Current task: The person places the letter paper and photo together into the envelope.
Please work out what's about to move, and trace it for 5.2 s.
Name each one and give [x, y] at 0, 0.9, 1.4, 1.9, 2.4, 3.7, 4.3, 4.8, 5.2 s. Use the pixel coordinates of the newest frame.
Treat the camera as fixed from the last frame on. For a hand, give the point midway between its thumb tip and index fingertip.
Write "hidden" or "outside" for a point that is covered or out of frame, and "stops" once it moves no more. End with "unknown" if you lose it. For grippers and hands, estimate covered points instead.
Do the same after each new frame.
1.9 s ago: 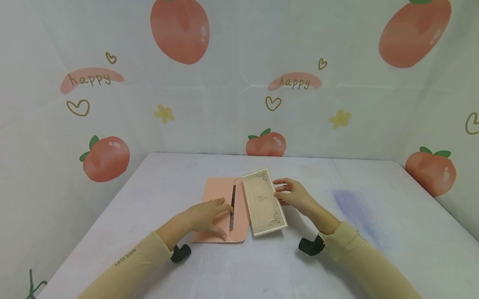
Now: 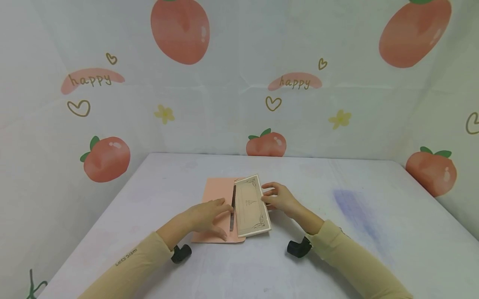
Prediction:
cream letter paper with ornate border: [251, 205] [250, 206] [248, 206] [246, 207] [245, 206] [243, 207] stops
right hand: [260, 194] [258, 195] [256, 196] [254, 197] [252, 196] [249, 198] [246, 198] stops

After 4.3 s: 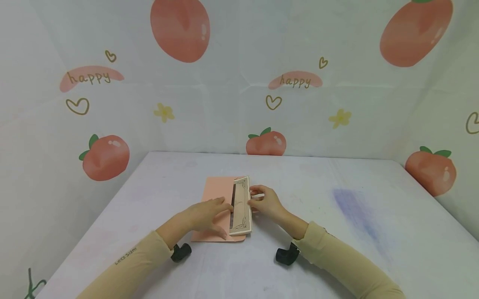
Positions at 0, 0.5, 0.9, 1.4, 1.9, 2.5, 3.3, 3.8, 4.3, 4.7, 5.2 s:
right hand: [246, 197] [245, 198] [244, 199] [242, 200] [241, 201] [240, 201] [238, 201] [237, 201] stops

